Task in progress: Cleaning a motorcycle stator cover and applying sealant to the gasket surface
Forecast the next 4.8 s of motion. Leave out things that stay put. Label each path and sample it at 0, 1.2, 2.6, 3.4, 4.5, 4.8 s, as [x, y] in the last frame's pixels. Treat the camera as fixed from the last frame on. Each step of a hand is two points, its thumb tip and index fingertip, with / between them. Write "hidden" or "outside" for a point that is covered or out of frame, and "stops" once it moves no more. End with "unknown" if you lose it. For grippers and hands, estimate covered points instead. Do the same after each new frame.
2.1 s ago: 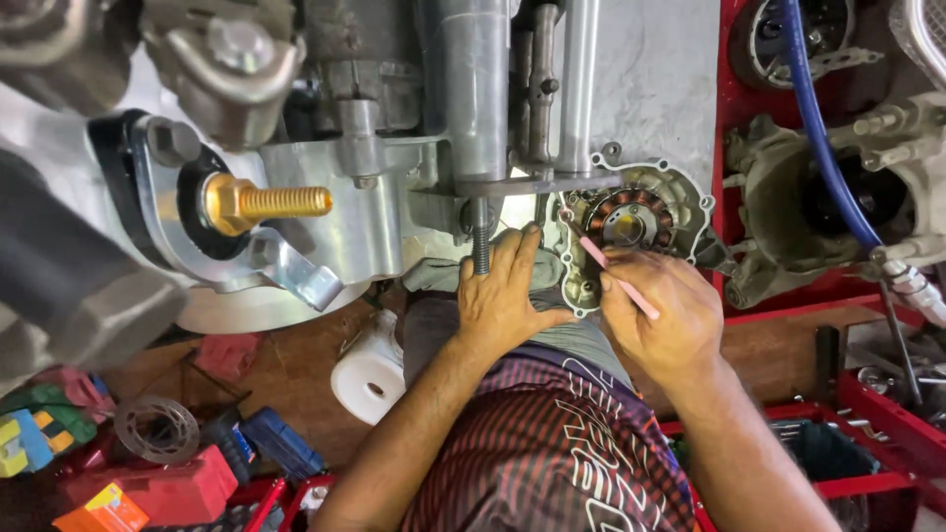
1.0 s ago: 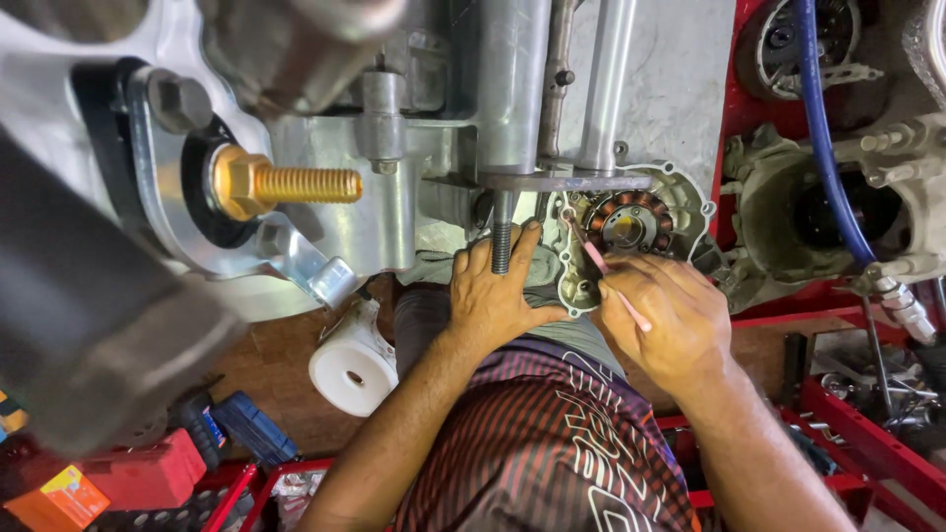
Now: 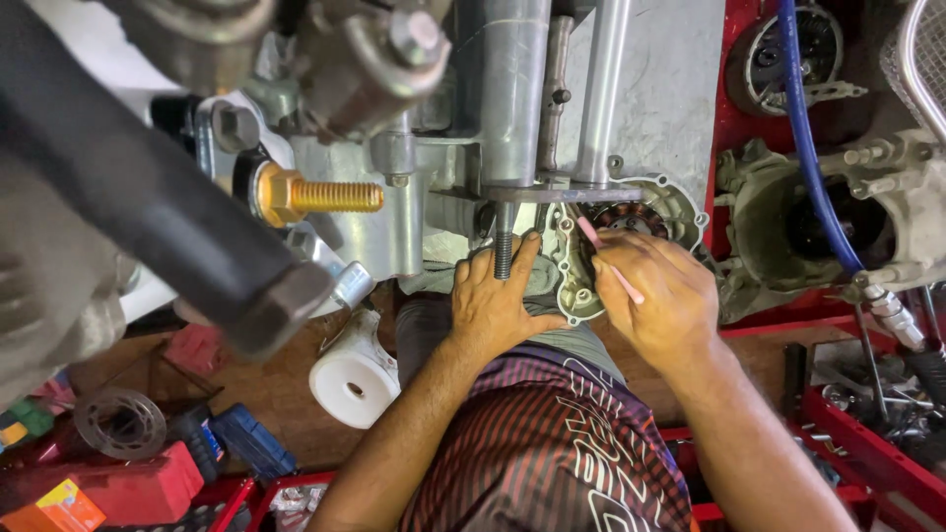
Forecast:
thin pink-handled brush: [606, 256] [601, 248] [610, 303] [243, 352] [370, 390] [644, 403]
grey-green cloth rag: [446, 276] [449, 276] [444, 277] hidden [416, 370] [506, 324]
left hand: [566, 324]/[535, 236] [566, 324]/[535, 236] [563, 324]/[534, 236] [493, 328]/[492, 280] [409, 393]/[423, 339] [518, 360]/[511, 282]
right hand: [599, 260]/[595, 255] [596, 251]/[588, 249] [607, 304]/[608, 299] [253, 353]/[248, 360] [380, 397]/[397, 393] [647, 403]/[657, 407]

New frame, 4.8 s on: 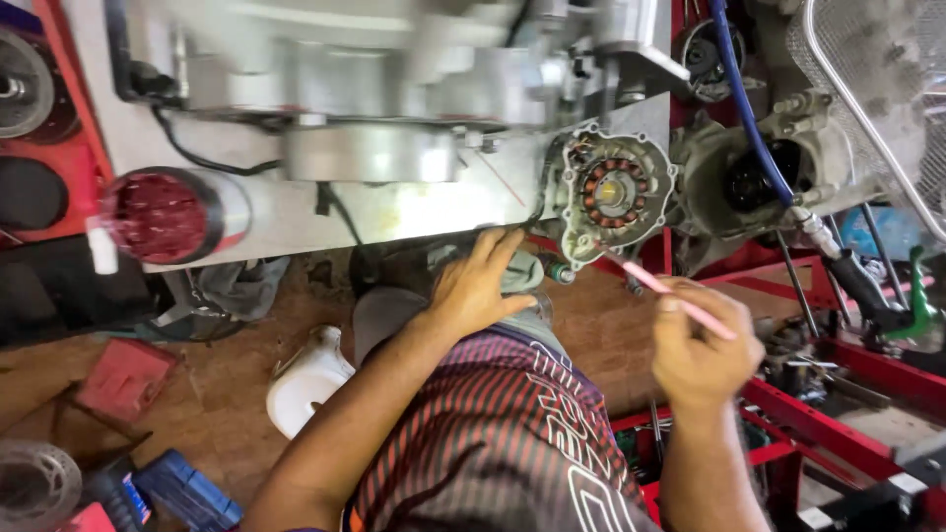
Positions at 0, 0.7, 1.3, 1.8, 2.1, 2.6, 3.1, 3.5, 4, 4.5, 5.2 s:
thin pink-handled brush: [668, 293] [629, 235] [624, 234] [623, 245] [622, 250] [622, 258] [622, 273] [620, 277] [618, 284] [617, 284] [620, 295]
grey-green cloth rag: [517, 272] [545, 250] [547, 251] stops
left hand: [530, 305]/[520, 232] [573, 278]/[551, 202] stops
right hand: [672, 292]/[680, 294] [629, 237]/[633, 237] [620, 233]/[626, 234] [621, 246]/[625, 249] [618, 249]/[620, 253] [620, 262]/[618, 262] [618, 275]/[621, 273] [614, 281]/[618, 278] [615, 288]/[616, 289] [618, 289]/[619, 291] [622, 311]/[624, 312]

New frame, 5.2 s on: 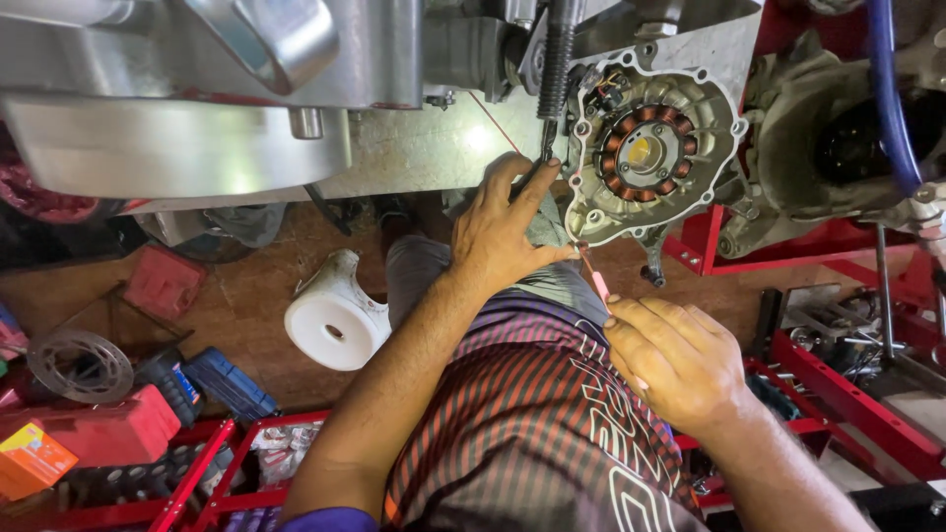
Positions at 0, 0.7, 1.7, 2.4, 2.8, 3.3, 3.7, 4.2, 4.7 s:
thin pink-handled brush: [610, 307] [627, 310] [618, 303] [636, 306] [620, 312] [644, 300] [696, 330] [103, 277] [1, 174]
grey-green cloth rag: [544, 229] [545, 229] [542, 229] [544, 227] [542, 224] [543, 223] [532, 226] [337, 273] [207, 249]
left hand: [570, 254]/[557, 160] [568, 255]/[555, 162] [571, 253]/[553, 162] [569, 252]/[554, 162] [566, 251]/[553, 160] [568, 250]/[555, 157] [552, 263]/[539, 166] [359, 283]/[351, 241] [222, 262]/[206, 216]
right hand: [609, 329]/[612, 331] [623, 311]/[623, 315] [610, 309]/[615, 309] [628, 310]/[630, 313] [621, 319]/[622, 322] [642, 308]/[642, 312] [698, 346]/[715, 336] [122, 283]/[103, 279] [2, 172]/outside

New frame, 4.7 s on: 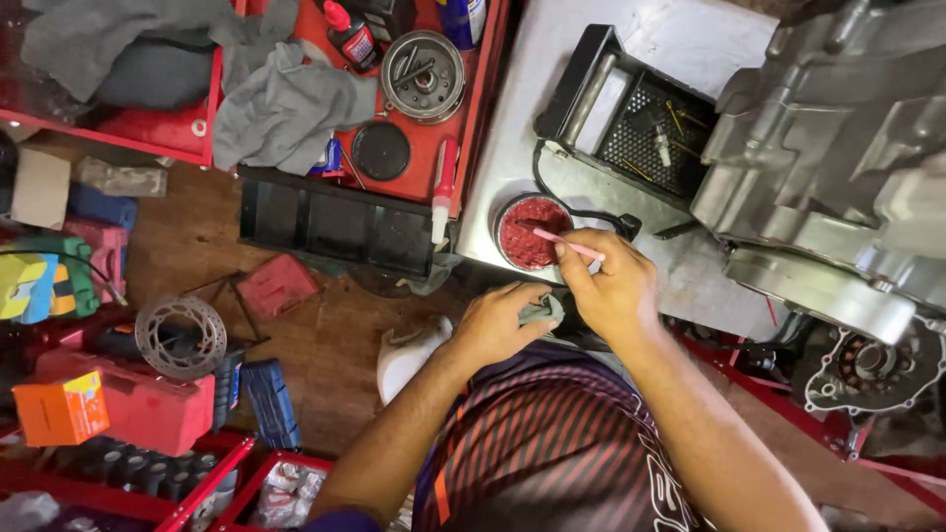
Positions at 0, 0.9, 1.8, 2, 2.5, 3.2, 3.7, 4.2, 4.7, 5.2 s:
thin pink-handled brush: [562, 242] [809, 466] [880, 480] [874, 485] [888, 485] [914, 484] [926, 488] [920, 481] [945, 482] [945, 481]
grey-green cloth rag: [541, 310] [634, 358] [771, 383] stops
left hand: [551, 324]/[552, 288] [638, 381]/[648, 345] [776, 408]/[799, 338] stops
right hand: [561, 241]/[566, 236] [816, 475]/[832, 485] [876, 479]/[880, 488] [869, 481]/[875, 488] [887, 483]/[890, 488] [911, 482]/[912, 485] [920, 486]/[922, 488] [916, 482]/[916, 482] [940, 484]/[939, 484] [941, 484]/[941, 481]

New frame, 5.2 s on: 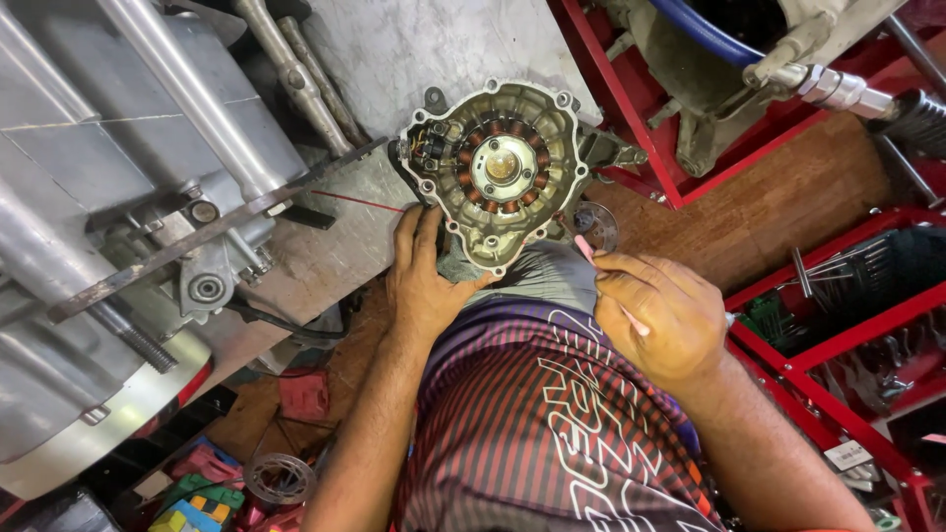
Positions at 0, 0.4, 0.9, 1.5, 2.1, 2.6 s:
thin pink-handled brush: [602, 272] [587, 283] [604, 264] [598, 267] [605, 265] [626, 250]
right hand: [602, 277]/[593, 279] [589, 292]/[581, 298] [608, 270]/[597, 277] [599, 292]/[594, 296] [610, 270]/[597, 280] [626, 251]/[618, 261]

